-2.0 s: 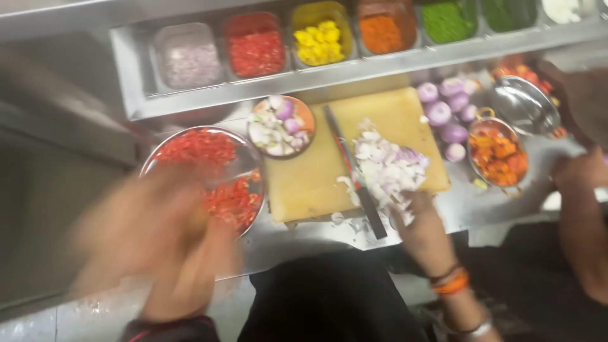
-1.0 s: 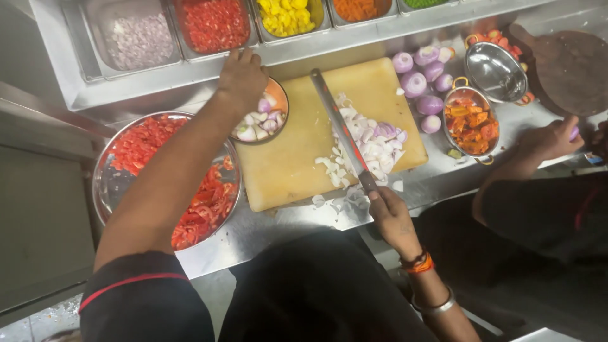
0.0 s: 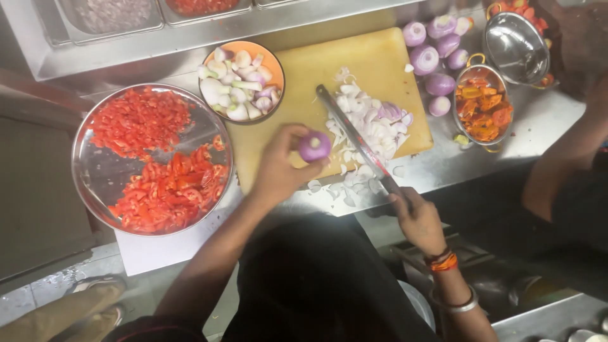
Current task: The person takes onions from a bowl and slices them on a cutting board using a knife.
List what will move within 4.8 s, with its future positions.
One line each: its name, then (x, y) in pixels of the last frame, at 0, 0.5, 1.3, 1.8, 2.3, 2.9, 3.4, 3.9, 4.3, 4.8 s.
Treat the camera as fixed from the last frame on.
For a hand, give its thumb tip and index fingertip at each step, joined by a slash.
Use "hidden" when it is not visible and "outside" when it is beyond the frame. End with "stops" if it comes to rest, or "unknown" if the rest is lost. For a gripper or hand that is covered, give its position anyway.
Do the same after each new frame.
long knife with black handle: (362, 146) (332, 145) (290, 136) (296, 146) (312, 155) (303, 155) (302, 149) (298, 155) (293, 143) (276, 139)
peeled purple onion: (314, 146) (323, 158) (301, 150) (297, 157) (301, 158) (303, 159) (306, 158) (308, 155) (303, 152) (288, 152)
left hand: (323, 158)/(306, 128) (329, 172)/(320, 146) (323, 162)/(317, 152) (323, 160)/(317, 145) (317, 146)/(315, 133) (318, 160)/(330, 147) (321, 163)/(338, 141) (322, 162)/(332, 147) (319, 162)/(333, 144) (313, 165)/(326, 144)
right hand: (390, 200)/(391, 195) (360, 198)/(364, 189) (346, 197)/(358, 194) (345, 194)/(351, 186) (350, 193)/(357, 193) (347, 204)/(359, 198) (347, 200)/(360, 192) (350, 199)/(361, 189) (348, 196)/(359, 189) (344, 199)/(354, 189)

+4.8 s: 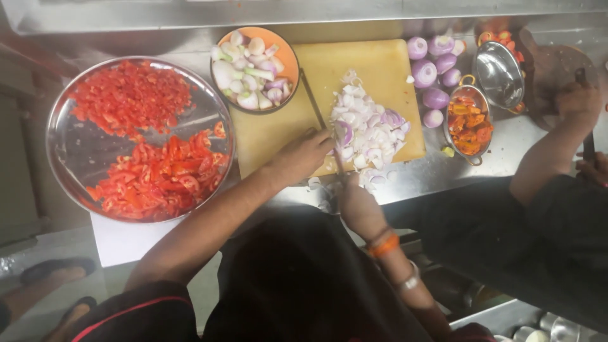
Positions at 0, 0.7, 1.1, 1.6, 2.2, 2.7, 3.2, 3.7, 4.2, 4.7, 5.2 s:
long knife with black handle: (326, 132) (326, 137) (326, 143) (335, 149) (329, 150) (333, 137) (336, 141) (332, 141) (377, 115) (365, 110) (351, 117)
peeled purple onion: (330, 145) (327, 147) (325, 146) (325, 145) (321, 142) (323, 134) (327, 134) (327, 134) (353, 131) (324, 129) (290, 139)
left hand: (321, 159)/(337, 140) (317, 159)/(331, 144) (316, 159)/(325, 144) (315, 156)/(321, 145) (311, 153)/(327, 141) (320, 150)/(328, 144) (330, 151)/(334, 144) (330, 153)/(334, 144) (355, 139)/(355, 118) (322, 122)/(318, 118) (288, 138)/(282, 136)
right hand: (346, 196)/(355, 187) (344, 194)/(355, 186) (343, 195)/(350, 184) (352, 199)/(364, 193) (339, 193)/(349, 185) (347, 191)/(356, 183) (344, 193)/(355, 188) (343, 191)/(352, 183) (377, 174)/(388, 174) (373, 161)/(378, 157) (370, 162)/(364, 163)

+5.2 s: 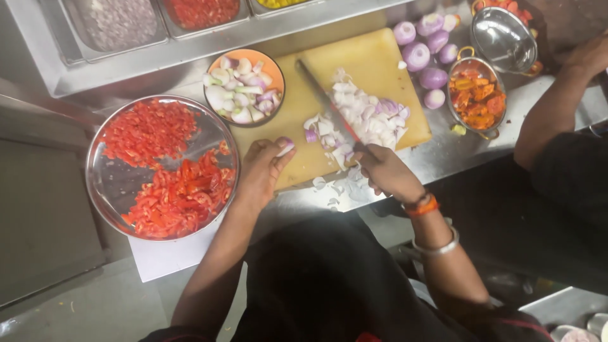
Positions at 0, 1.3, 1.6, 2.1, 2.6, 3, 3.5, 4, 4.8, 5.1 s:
long knife with black handle: (336, 116) (344, 148) (333, 144) (336, 147) (333, 144) (337, 148) (335, 149) (335, 153) (323, 146) (325, 144)
peeled purple onion: (284, 146) (327, 156) (331, 155) (335, 152) (334, 154) (331, 157) stops
left hand: (281, 145)/(277, 145) (323, 165)/(324, 145) (328, 163)/(335, 145) (326, 163)/(334, 148) (330, 165)/(334, 150) (324, 164)/(332, 150) (318, 165)/(329, 153) stops
right hand: (362, 156)/(358, 157) (366, 197)/(370, 189) (351, 193)/(361, 190) (352, 199)/(363, 186) (355, 198)/(365, 187) (353, 198)/(362, 187) (348, 192)/(358, 183) stops

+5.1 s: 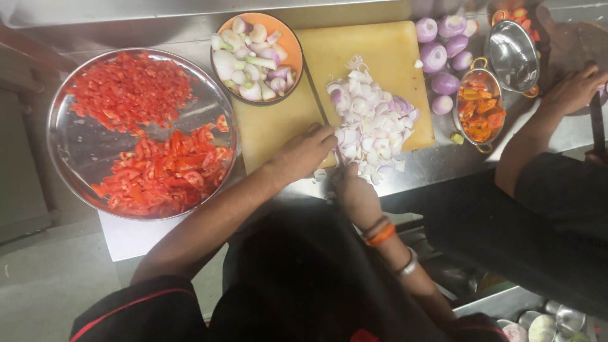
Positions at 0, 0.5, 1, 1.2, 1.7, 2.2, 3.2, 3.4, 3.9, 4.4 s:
long knife with black handle: (329, 129) (328, 128) (328, 130) (328, 130) (328, 122) (329, 130) (359, 138) (338, 162) (385, 123) (375, 136)
peeled white onion: (223, 64) (223, 64) (223, 64) (223, 64) (223, 64) (223, 64) (223, 64) (223, 64) (236, 66) (271, 75)
pile of sliced onion: (372, 119) (372, 119) (372, 119) (372, 119) (372, 119) (372, 119) (372, 119) (372, 119) (381, 116) (387, 120)
left hand: (321, 155)/(332, 142) (320, 154)/(331, 141) (321, 153)/(332, 140) (320, 153)/(333, 140) (322, 146)/(336, 138) (322, 146)/(335, 136) (229, 74)/(244, 49) (230, 79)/(247, 59) (228, 73)/(248, 47) (283, 101)/(277, 58)
right hand: (345, 184)/(359, 173) (343, 178)/(355, 171) (342, 179)/(354, 168) (341, 177)/(354, 167) (344, 177)/(355, 171) (342, 182)/(353, 174) (370, 191)/(377, 191) (372, 201)/(373, 200) (392, 180)/(394, 182) (385, 192)/(388, 189)

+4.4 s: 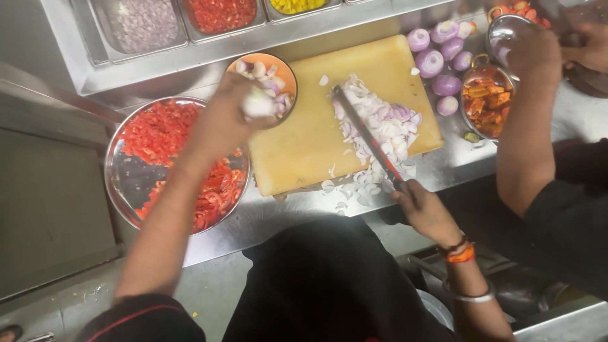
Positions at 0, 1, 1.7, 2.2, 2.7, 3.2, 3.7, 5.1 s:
long knife with black handle: (372, 144) (331, 138) (344, 137) (342, 150) (347, 155) (347, 155) (347, 153) (335, 135)
peeled white onion: (257, 104) (331, 155) (334, 153) (340, 161) (340, 163) (343, 160) (343, 158) (340, 152)
left hand: (272, 124)/(262, 89) (326, 163)/(326, 154) (339, 163)/(335, 145) (336, 166)/(338, 156) (335, 168)/(343, 155) stops
right hand: (389, 197)/(395, 195) (352, 195)/(365, 191) (359, 186)/(367, 184) (355, 199)/(366, 194) (356, 199)/(368, 194) (361, 198)/(370, 192) (358, 197)/(370, 189) (355, 194)/(365, 187)

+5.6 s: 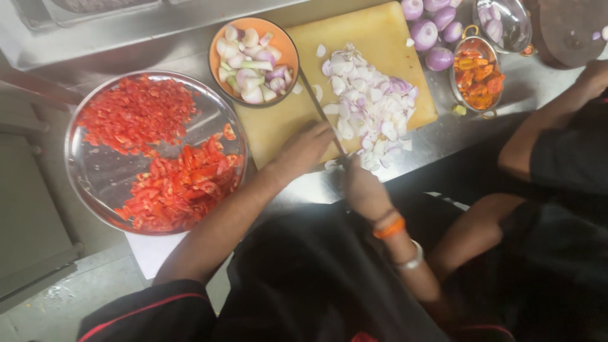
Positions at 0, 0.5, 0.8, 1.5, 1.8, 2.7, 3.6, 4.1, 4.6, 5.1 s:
long knife with black handle: (327, 123) (343, 99) (345, 100) (374, 118) (335, 159) (344, 127) (342, 131) (335, 123) (328, 114) (324, 114)
peeled white onion: (332, 136) (327, 129) (328, 114) (336, 105) (313, 110) (329, 141) (338, 139) (337, 136) (335, 138) (332, 137)
left hand: (325, 146)/(336, 135) (327, 141)/(329, 135) (334, 136)/(330, 131) (351, 122)/(341, 103) (311, 111)/(306, 104) (340, 152)/(332, 131) (330, 149)/(340, 136) (330, 147)/(339, 134) stops
right hand: (347, 176)/(354, 168) (355, 160)/(363, 153) (359, 151)/(368, 145) (386, 180)/(387, 182) (366, 194)/(367, 188) (363, 181)/(370, 178) (360, 184)/(368, 175) (356, 179)/(365, 170) (355, 177)/(364, 165) (353, 177)/(363, 165)

